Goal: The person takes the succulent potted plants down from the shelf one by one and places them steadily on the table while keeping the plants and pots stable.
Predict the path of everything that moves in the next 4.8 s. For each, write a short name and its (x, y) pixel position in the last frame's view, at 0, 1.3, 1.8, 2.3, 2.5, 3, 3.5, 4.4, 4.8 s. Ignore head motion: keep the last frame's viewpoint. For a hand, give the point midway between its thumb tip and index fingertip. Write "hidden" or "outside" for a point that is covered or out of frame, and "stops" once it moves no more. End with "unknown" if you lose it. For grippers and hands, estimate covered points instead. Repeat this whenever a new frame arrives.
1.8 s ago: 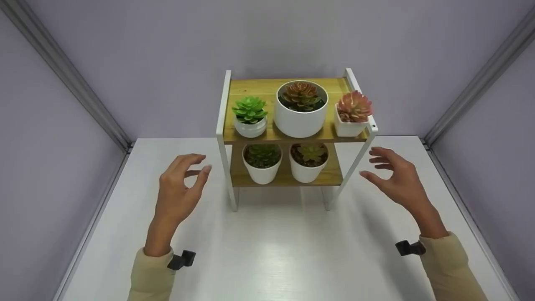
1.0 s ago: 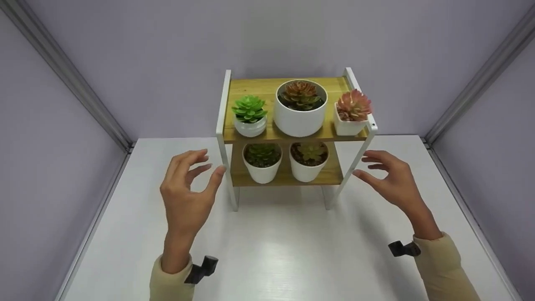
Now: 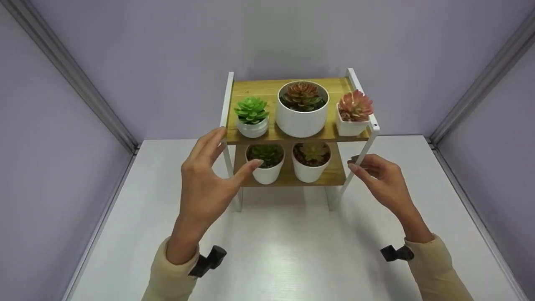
bright green succulent in small round white pot: (252, 118) (252, 118) (252, 118) (251, 117) (251, 117) (252, 117) (252, 116) (249, 106) (254, 110)
left hand: (245, 144) (255, 120) (260, 120) (261, 122) (261, 123) (259, 123) (261, 123) (257, 118) (261, 120)

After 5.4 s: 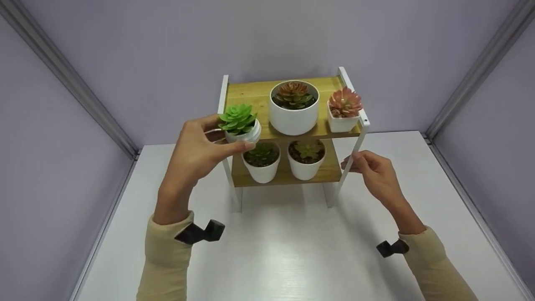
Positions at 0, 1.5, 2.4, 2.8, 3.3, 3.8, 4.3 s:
bright green succulent in small round white pot: (241, 125) (236, 167) (227, 184) (223, 189) (219, 194) (214, 196) (210, 194)
left hand: (246, 133) (240, 172) (233, 187) (229, 192) (224, 196) (219, 198) (216, 195)

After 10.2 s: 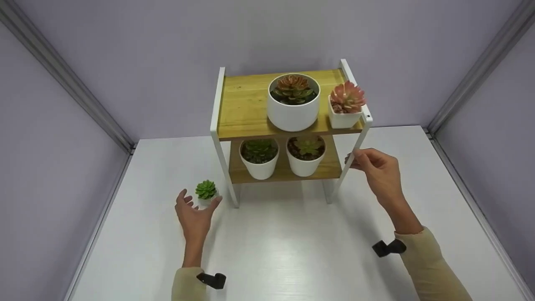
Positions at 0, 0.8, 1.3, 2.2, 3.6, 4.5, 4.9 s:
left hand: (204, 192) (204, 185) (212, 183) (224, 182) (243, 159) (252, 143) (264, 138)

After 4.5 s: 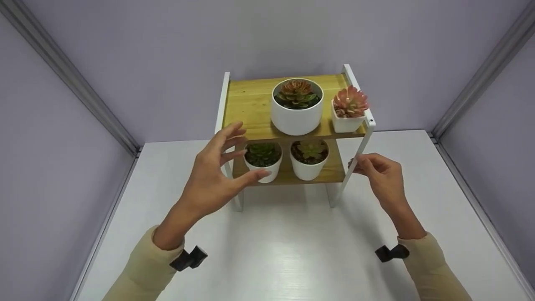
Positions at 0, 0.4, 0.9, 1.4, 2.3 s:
left hand: (256, 147) (268, 142) (276, 135) (279, 122) (284, 113)

